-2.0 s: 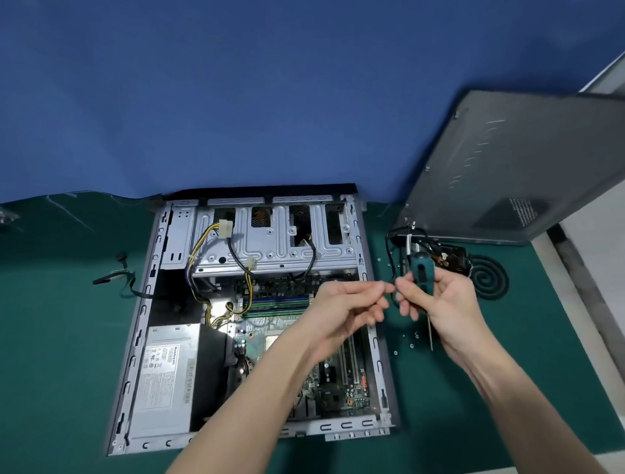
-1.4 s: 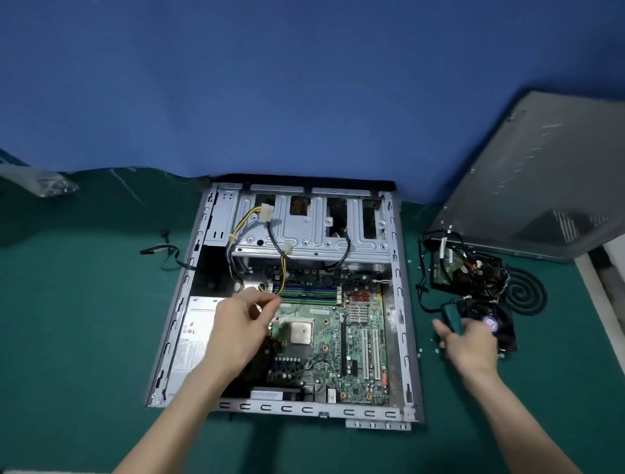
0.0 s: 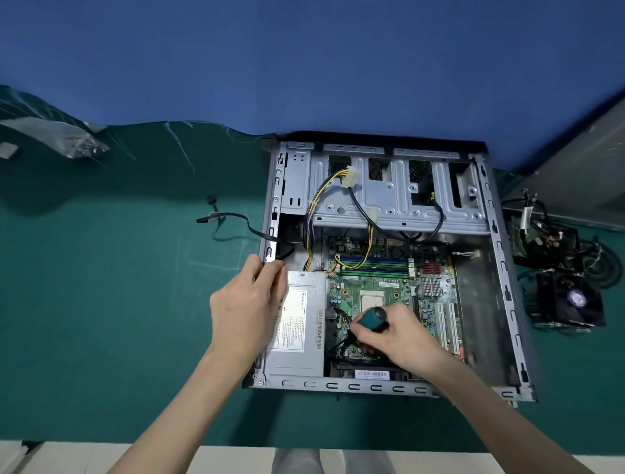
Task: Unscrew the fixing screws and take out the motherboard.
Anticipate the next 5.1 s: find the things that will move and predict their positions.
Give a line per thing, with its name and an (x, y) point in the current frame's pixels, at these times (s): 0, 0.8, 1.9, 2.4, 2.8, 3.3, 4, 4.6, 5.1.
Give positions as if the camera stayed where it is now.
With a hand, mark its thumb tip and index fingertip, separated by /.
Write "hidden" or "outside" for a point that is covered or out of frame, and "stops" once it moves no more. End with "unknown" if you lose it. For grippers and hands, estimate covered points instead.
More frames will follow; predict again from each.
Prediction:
teal-handled screwdriver: (371, 320) hidden (356, 331) (359, 327) (357, 325) (353, 320) (353, 319) (353, 317) (324, 262)
left hand: (278, 269)/(274, 272) (319, 347)/(358, 306) (341, 360)/(347, 347) (358, 346)/(362, 324) (336, 336)/(359, 321) (362, 338)/(340, 318) (358, 331)/(356, 306) (356, 315)/(357, 303) (337, 264)/(327, 245)
right hand: (348, 326)/(361, 338) (332, 342)/(330, 345) (348, 348)/(329, 341) (359, 336)/(348, 336) (337, 340)/(334, 333) (333, 338)/(327, 323) (343, 331)/(337, 326) (336, 336)/(350, 338) (335, 349)/(338, 344)

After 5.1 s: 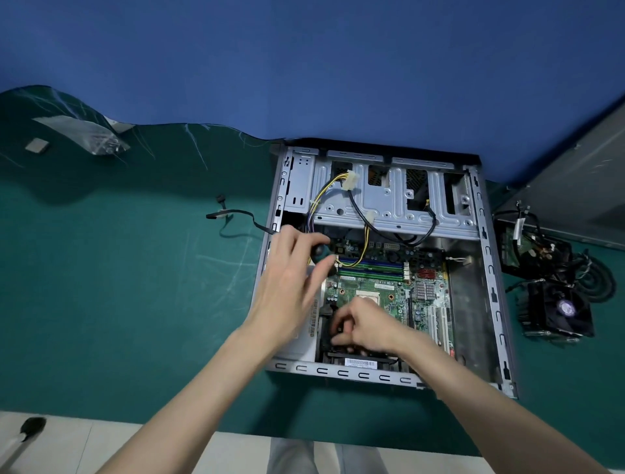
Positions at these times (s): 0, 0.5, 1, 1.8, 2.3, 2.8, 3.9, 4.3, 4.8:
teal-handled screwdriver: (320, 253) (305, 256) (306, 257) (309, 257) (308, 258) (308, 256) (308, 256) (329, 267) (369, 269)
small silver screw: hidden hidden hidden hidden hidden hidden (335, 325) (376, 292) hidden
left hand: (331, 255)/(323, 239) (310, 255)/(299, 245) (311, 258)/(300, 247) (315, 257)/(303, 248) (312, 259)/(301, 249) (313, 258)/(300, 249) (314, 258)/(302, 249) (335, 270)/(323, 253) (384, 274)/(366, 260)
right hand: (329, 342)/(332, 338) (328, 342)/(331, 332) (332, 338)/(326, 325) (327, 342)/(321, 326) (334, 332)/(333, 326) (339, 333)/(343, 326) (340, 330)/(341, 331) (375, 290)/(381, 292) (505, 261)/(505, 278)

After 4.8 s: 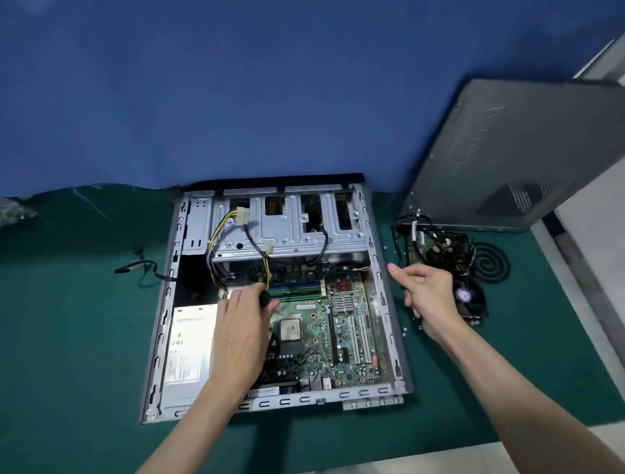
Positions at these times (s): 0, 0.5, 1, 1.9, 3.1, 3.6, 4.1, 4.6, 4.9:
teal-handled screwdriver: (264, 297) (248, 277) (285, 278) (274, 305) (240, 281) (247, 278) stops
left hand: (276, 299)/(263, 288) (264, 277)/(251, 267) (245, 264)/(252, 268) (238, 298)/(236, 270) (239, 283)/(219, 282) (226, 290)/(241, 265) (239, 289)/(235, 278) (231, 294)/(240, 270) (236, 288)/(236, 265)
right hand: (389, 265)/(394, 280) (396, 241)/(401, 262) (269, 288)/(277, 287) (257, 305)/(266, 305) (254, 291)/(237, 280) (246, 290)/(232, 286) (241, 297)/(228, 280) (246, 294)/(230, 279) (246, 291)/(232, 276)

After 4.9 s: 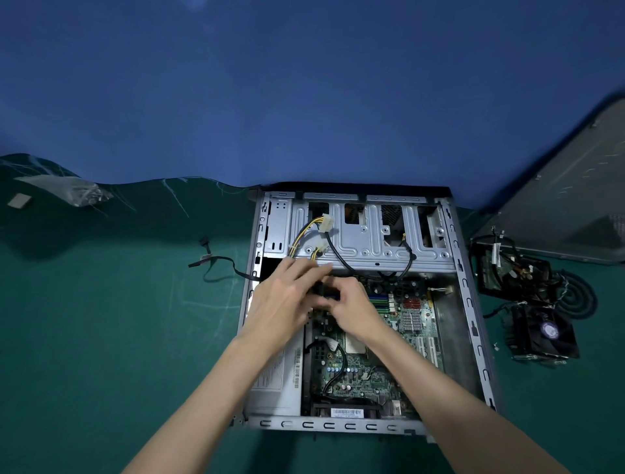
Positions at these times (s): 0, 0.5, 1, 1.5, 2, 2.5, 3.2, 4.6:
teal-handled screwdriver: (325, 290) (324, 289) (328, 290) (328, 295) (329, 288) (330, 293) (292, 295) (374, 304)
left hand: (321, 300)/(322, 276) (331, 296)/(308, 286) (331, 297)/(321, 282) (313, 298)/(328, 283) (324, 295)/(323, 274) (321, 286)/(313, 273) (301, 289)/(287, 287) (387, 304)/(371, 289)
right hand: (320, 301)/(307, 284) (313, 307)/(310, 289) (328, 309)/(310, 294) (315, 307)/(309, 287) (325, 299)/(309, 288) (322, 307)/(310, 288) (326, 312)/(317, 301) (483, 337)/(477, 337)

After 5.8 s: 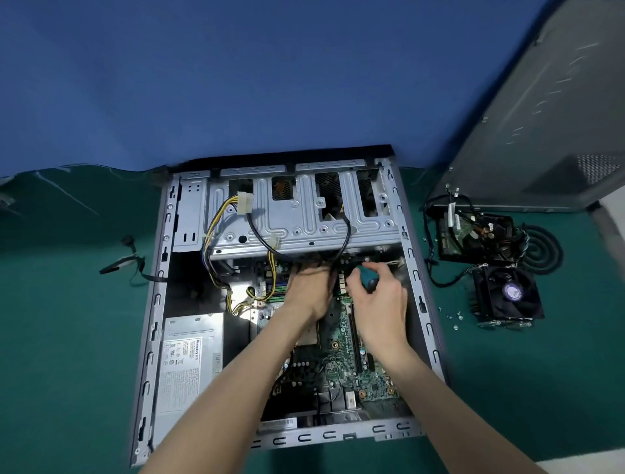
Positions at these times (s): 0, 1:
left hand: (330, 280)/(330, 269) (316, 277)/(339, 250)
right hand: (355, 268)/(360, 264) (355, 277)/(361, 279)

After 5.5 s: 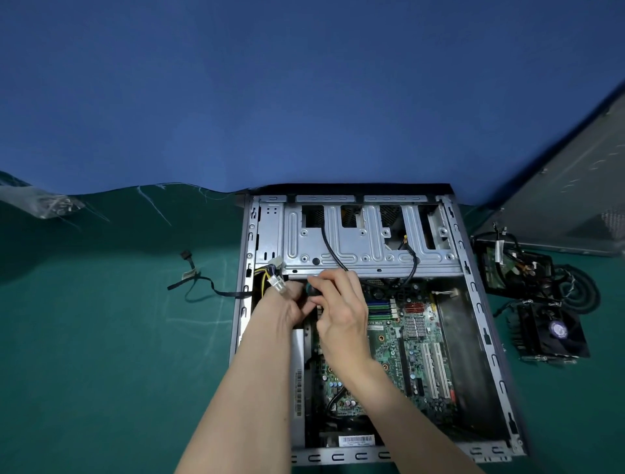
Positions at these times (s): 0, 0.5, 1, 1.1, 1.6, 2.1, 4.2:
right hand: (336, 309)/(316, 279) (332, 311)/(320, 281) (316, 301)/(308, 281) (325, 303)/(310, 279) (336, 310)/(316, 280) (316, 300)/(309, 282) (339, 325)/(319, 290)

